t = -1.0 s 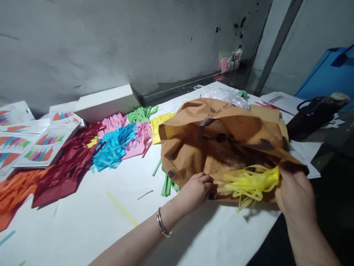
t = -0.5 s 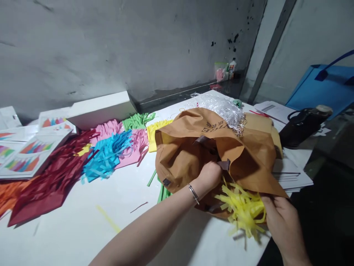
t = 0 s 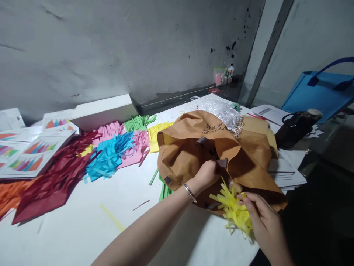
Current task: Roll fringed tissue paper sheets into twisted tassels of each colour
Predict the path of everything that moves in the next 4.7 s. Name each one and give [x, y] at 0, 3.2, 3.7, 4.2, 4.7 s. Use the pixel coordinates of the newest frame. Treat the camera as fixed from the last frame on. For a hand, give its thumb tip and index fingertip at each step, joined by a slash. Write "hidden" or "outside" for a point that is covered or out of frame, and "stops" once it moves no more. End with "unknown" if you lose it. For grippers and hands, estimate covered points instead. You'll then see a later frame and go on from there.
right hand: [245, 201]/[240, 199] [116, 179]/[118, 171] [130, 170]/[133, 165] [133, 165]/[136, 161] [126, 171]/[127, 165]

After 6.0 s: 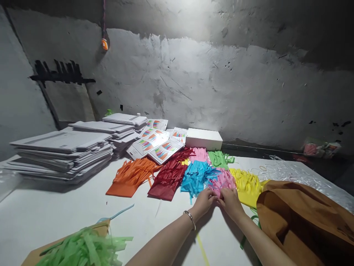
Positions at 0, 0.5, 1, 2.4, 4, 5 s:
stack of pink fringed tissue: [222, 183] [223, 183] [222, 183] [226, 191] stops
left hand: [219, 196]/[217, 193] [216, 190]/[214, 187] [214, 188]/[212, 183] outside outside unknown
right hand: [217, 196]/[219, 195] [221, 204]/[213, 204] [219, 198]/[219, 194] outside unknown

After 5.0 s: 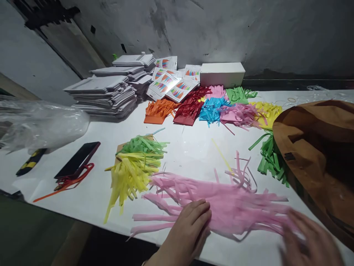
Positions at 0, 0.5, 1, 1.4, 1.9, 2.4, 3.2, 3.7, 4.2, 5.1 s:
pink fringed tissue sheet: [218, 205] [215, 203] [214, 194] [212, 193] [211, 197] [216, 198] [209, 206] [212, 207] [214, 204] [210, 210]
left hand: [206, 226]/[214, 214] [202, 221]/[211, 218] [202, 185]/[200, 190] [199, 184]/[200, 188] [204, 202]/[205, 205] [199, 203]/[203, 208] [171, 196]/[177, 193] [204, 213]/[210, 211] [197, 199]/[199, 206] [204, 210]/[205, 216]
right hand: [273, 228]/[273, 211] [231, 224]/[223, 219] [228, 185]/[227, 191] [223, 202]/[216, 201] [224, 204]/[216, 203] [259, 208]/[253, 194] [232, 219]/[215, 210] [231, 222]/[216, 213] [231, 203]/[232, 211] [224, 214]/[218, 217]

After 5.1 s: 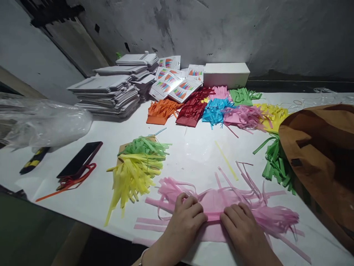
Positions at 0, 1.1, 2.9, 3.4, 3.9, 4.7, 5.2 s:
pink fringed tissue sheet: [213, 216] [210, 214] outside outside outside outside outside
right hand: [228, 222]/[221, 224] [216, 216]/[215, 223] outside outside outside outside outside

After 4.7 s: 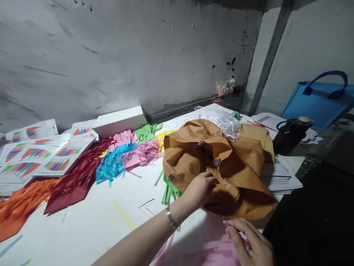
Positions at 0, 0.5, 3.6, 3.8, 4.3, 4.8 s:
pink fringed tissue sheet: [226, 245] [227, 247] outside outside outside outside
left hand: [215, 185]/[219, 189] [220, 192]/[220, 197] outside outside outside unknown
right hand: [231, 231]/[225, 228] [231, 231]/[226, 227] outside outside outside outside

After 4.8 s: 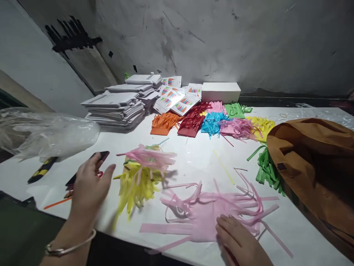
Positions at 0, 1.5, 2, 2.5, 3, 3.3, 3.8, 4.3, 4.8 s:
pink fringed tissue sheet: [206, 217] [219, 209] [216, 209] [219, 216] [216, 213] [216, 213] [217, 212] [212, 213] [213, 213]
right hand: [230, 239]/[218, 229] [230, 204]/[231, 212] [236, 224]/[223, 217] [236, 224]/[224, 222] [229, 206]/[230, 214] [227, 201]/[233, 214] [266, 203]/[269, 210] [223, 220]/[214, 219] [223, 215]/[217, 219]

